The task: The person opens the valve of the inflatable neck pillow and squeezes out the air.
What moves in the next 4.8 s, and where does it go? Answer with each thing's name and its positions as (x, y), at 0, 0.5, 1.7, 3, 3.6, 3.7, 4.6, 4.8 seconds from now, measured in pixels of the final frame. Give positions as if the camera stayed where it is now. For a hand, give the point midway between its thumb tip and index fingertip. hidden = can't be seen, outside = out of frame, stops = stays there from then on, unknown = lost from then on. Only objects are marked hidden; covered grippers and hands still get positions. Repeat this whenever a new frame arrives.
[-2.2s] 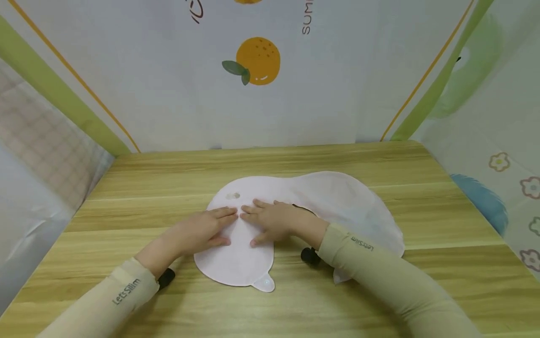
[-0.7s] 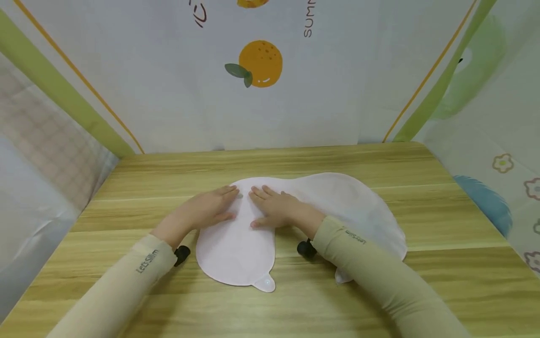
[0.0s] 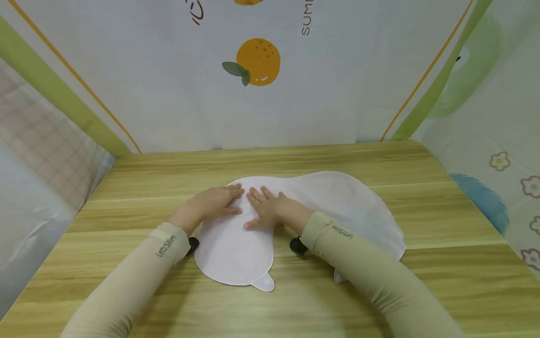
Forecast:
left hand: (238, 201) (237, 202) (243, 194) (250, 192) (256, 197) (254, 197) (246, 196) (245, 197)

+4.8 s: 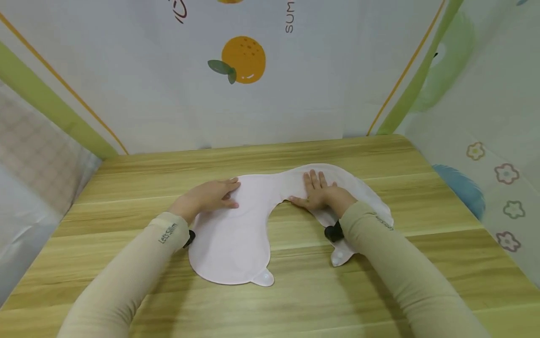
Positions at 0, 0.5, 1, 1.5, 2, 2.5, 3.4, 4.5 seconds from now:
right hand: (296, 185) (306, 183) (307, 180) (297, 195) (300, 192) (310, 185) (335, 185) (317, 211)

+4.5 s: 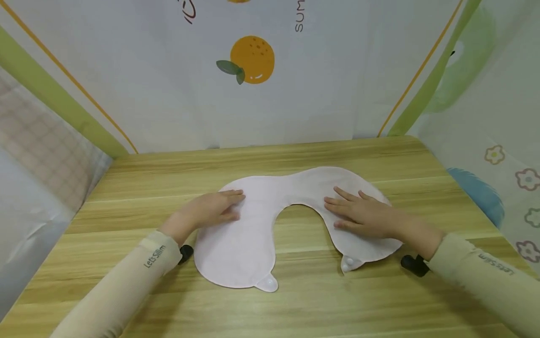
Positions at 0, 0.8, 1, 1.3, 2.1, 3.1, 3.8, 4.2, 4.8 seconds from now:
left hand: (236, 206) (237, 207) (237, 207) (237, 207) (223, 210) (213, 246) (213, 244) (212, 235) (213, 229)

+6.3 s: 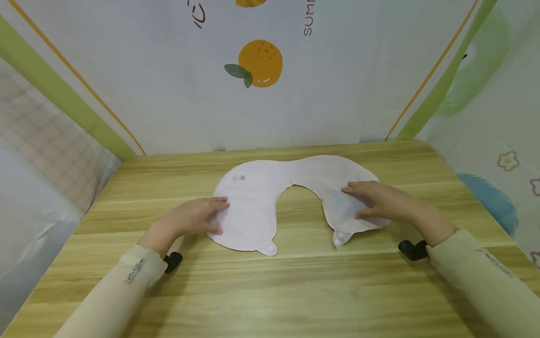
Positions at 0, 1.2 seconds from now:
left hand: (221, 219) (224, 201)
right hand: (346, 204) (341, 190)

